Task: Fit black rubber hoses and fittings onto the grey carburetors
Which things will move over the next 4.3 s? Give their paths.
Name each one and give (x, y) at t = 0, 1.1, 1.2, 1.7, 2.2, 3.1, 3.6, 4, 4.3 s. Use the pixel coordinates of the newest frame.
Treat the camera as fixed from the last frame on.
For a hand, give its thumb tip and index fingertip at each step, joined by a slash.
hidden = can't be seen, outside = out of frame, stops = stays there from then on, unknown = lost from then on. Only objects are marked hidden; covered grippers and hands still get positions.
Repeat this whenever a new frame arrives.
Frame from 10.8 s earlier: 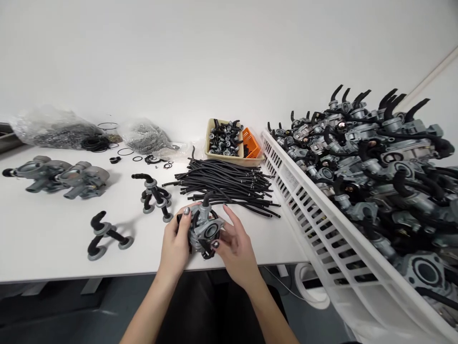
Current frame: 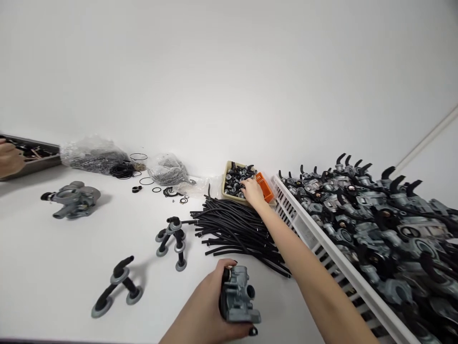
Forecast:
metal cap fitting with black rubber elbow: hidden (266, 271) (264, 274) (270, 272) (272, 277) stops
left hand: (247, 329)/(240, 269) (249, 312)/(232, 257) (247, 311)/(233, 263) (245, 308)/(236, 244) (251, 319)/(243, 265) (257, 322)/(245, 272) stops
right hand: (239, 182)/(239, 180) (268, 271)/(262, 264) (267, 272)/(260, 265) (270, 272)/(265, 267) (274, 278)/(266, 271) (273, 283)/(266, 272) (272, 283)/(265, 275) stops

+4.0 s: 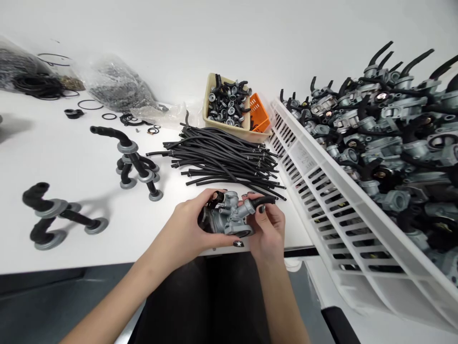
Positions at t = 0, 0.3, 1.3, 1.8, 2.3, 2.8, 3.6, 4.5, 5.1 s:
right hand: (258, 203)/(251, 198) (258, 203)/(251, 198) (246, 207)/(246, 195) (254, 203)/(245, 203) (256, 207)/(250, 205) (248, 209)/(244, 192) (256, 212)/(251, 206) (244, 211)/(245, 204) (254, 213)/(254, 205)

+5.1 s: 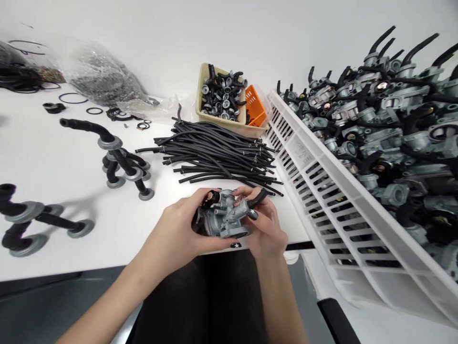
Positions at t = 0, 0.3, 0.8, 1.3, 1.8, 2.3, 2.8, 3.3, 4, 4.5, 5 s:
metal cap fitting with black rubber elbow: (253, 202) (253, 201) (255, 201) (252, 200) (252, 201) (254, 201) (252, 200) (253, 202) (254, 201) (254, 201) (235, 186)
left hand: (231, 233)/(219, 197) (232, 232)/(220, 199) (232, 233)/(219, 198) (231, 233)/(218, 198) (230, 232)/(219, 197) (230, 235)/(219, 198) (230, 234)/(218, 199) (230, 234)/(219, 198) (233, 234)/(218, 198) (230, 231)/(217, 199) (221, 214)/(211, 194)
right hand: (248, 211)/(248, 203) (244, 210)/(241, 186) (244, 207)/(239, 202) (250, 211)/(248, 205) (242, 211)/(237, 192) (241, 213)/(238, 203) (249, 211)/(243, 198) (239, 211)/(238, 198) (248, 212)/(240, 201) (243, 210)/(238, 200) (258, 196)/(251, 181)

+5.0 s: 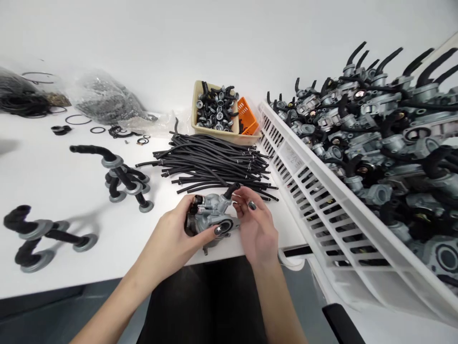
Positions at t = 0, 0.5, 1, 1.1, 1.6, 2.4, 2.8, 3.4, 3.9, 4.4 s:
grey carburetor: (212, 217) (185, 211) (191, 213) (193, 213) (193, 212) (194, 207) (192, 208) (192, 209) (191, 208) (188, 208)
metal cap fitting with black rubber elbow: (229, 194) (178, 169) (186, 176) (188, 176) (187, 174) (185, 172) (187, 175) (186, 173) stops
black rubber hose: hidden hidden hidden hidden (277, 142) (272, 237) (267, 236) (261, 234) (257, 236) (254, 235)
left hand: (217, 222)/(207, 203) (174, 191)/(185, 192) (181, 191)/(201, 193) (179, 191)/(202, 193) (181, 190)/(202, 193) (189, 196)/(183, 181) (198, 205)/(188, 186) (198, 203)/(186, 186) stops
right hand: (249, 204)/(243, 189) (253, 181)/(247, 177) (245, 173)/(241, 169) (249, 170)/(247, 167) (283, 185)/(277, 175) (232, 228)/(232, 227) (233, 231)/(237, 233) (227, 232)/(234, 235) (224, 238)/(233, 240) (221, 231)/(229, 235)

